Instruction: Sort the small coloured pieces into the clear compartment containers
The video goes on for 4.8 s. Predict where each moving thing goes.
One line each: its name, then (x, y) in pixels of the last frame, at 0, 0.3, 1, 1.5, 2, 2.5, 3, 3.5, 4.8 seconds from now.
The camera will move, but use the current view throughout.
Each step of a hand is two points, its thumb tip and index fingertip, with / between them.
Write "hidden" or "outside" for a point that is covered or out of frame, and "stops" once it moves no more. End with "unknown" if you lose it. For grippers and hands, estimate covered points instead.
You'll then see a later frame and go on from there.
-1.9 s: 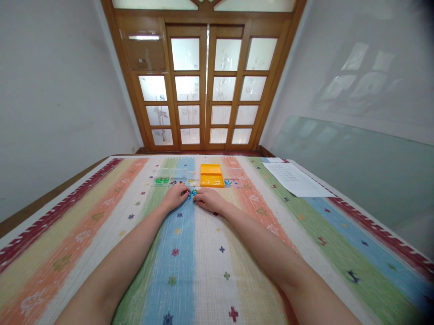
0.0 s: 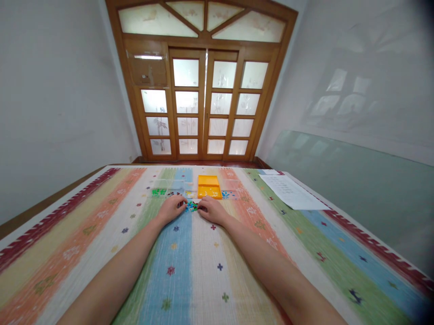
small green piece: hidden (185, 204) (180, 197) (174, 192) (153, 187) (152, 188) hidden hidden hidden
small blue piece: hidden hidden hidden (203, 202) (203, 202) (203, 202) (204, 199) (225, 189) hidden
left hand: (186, 205)/(187, 204) (186, 205)/(187, 204) (180, 200)/(183, 198) (174, 195)/(176, 192) (153, 190)/(155, 187) (153, 191)/(153, 184) (159, 193)/(162, 189) (171, 196)/(175, 195) (182, 204)/(185, 205)
right hand: (199, 211)/(198, 210) (198, 212)/(198, 211) (207, 204)/(204, 204) (206, 206)/(204, 205) (204, 206)/(203, 206) (203, 206)/(203, 206) (205, 202)/(204, 203) (226, 189)/(224, 190) (202, 206)/(200, 206)

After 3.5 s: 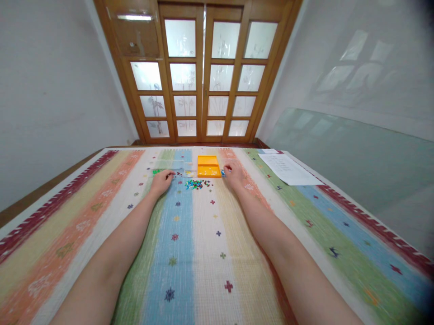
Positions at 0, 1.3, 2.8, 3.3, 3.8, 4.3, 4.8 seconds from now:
small blue piece: hidden hidden (202, 181) (224, 167) (226, 167) hidden hidden
small dark piece: hidden hidden hidden hidden hidden (193, 186) (184, 178)
left hand: (172, 176)/(176, 175) (184, 183)/(187, 184) (193, 189)/(199, 187) (194, 190)/(200, 190) (194, 190)/(198, 191) (193, 189)/(196, 190) (183, 181)/(185, 180)
right hand: (226, 168)/(224, 169) (202, 184)/(201, 185) (201, 183)/(201, 185) (225, 168)/(223, 169) (228, 169)/(224, 167) (217, 173)/(213, 172) (213, 176)/(209, 175)

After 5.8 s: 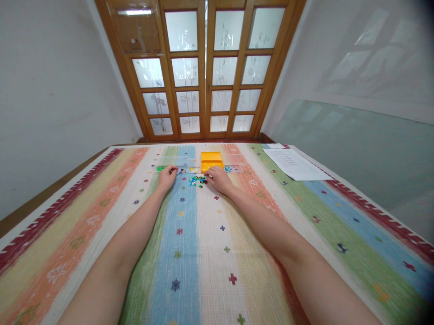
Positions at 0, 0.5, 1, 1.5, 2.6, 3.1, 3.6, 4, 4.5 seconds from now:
small blue piece: hidden hidden (196, 181) (222, 165) (235, 163) hidden hidden hidden hidden
small dark piece: hidden hidden hidden hidden hidden hidden (201, 183) (194, 174) (174, 167)
left hand: (175, 171)/(178, 170) (178, 172)/(181, 171) (179, 173)/(183, 173) (184, 176)/(188, 176) (185, 177)/(189, 177) (201, 187)/(205, 187) (202, 188)/(204, 189) (194, 179)/(196, 177) (174, 170)/(175, 166)
right hand: (207, 177)/(204, 177) (195, 192)/(190, 188) (197, 187)/(195, 188) (222, 166)/(221, 167) (237, 162)/(236, 163) (229, 163)/(227, 164) (221, 167)/(219, 167) (219, 167)/(218, 168) (218, 169)/(216, 170)

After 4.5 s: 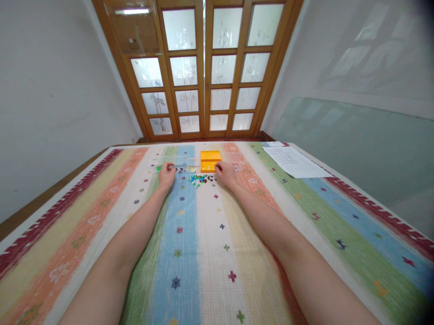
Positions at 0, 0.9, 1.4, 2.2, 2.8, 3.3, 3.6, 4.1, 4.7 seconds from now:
small green piece: hidden hidden hidden hidden hidden (188, 177) (187, 176) (189, 176) (174, 167)
left hand: (174, 169)/(174, 165) (173, 170)/(173, 163) (187, 179)/(191, 178) (188, 180)/(190, 180) (190, 179)/(189, 180) (189, 177)/(187, 180) (187, 177)/(187, 179) (188, 178)/(189, 179) (174, 169)/(175, 168)

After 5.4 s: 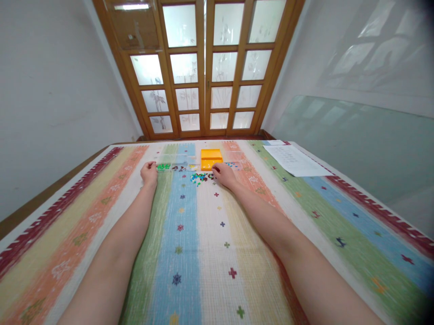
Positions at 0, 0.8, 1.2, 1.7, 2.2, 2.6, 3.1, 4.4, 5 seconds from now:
left hand: (155, 164)/(156, 163) (191, 179)/(195, 178) (189, 178)/(193, 178) (191, 180)/(192, 180) (195, 181)/(197, 181) (193, 178)/(196, 178) stops
right hand: (214, 170)/(213, 171) (214, 170)/(212, 171) (214, 170)/(212, 171) (211, 171)/(210, 173) (208, 174)/(208, 174) (201, 181)/(198, 178) (202, 183)/(197, 181) (203, 180)/(201, 181) (203, 178)/(201, 179)

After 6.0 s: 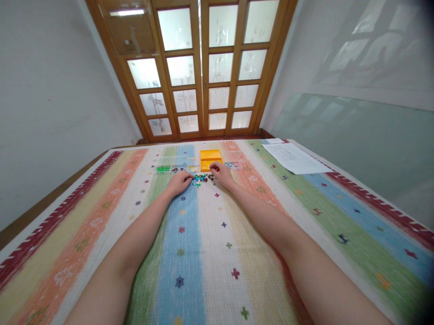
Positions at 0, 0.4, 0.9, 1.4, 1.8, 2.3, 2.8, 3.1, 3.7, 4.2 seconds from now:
left hand: (191, 179)/(194, 180) (191, 179)/(194, 179) (191, 179)/(194, 180) (192, 179)/(195, 180) (199, 182)/(202, 182) (204, 190)/(209, 189) (205, 190)/(208, 191) (204, 190)/(206, 191) (206, 192)/(208, 193) (198, 181)/(200, 181)
right hand: (213, 170)/(210, 169) (217, 167)/(213, 163) (208, 176)/(206, 177) (205, 179)/(205, 180) (208, 175)/(207, 176) stops

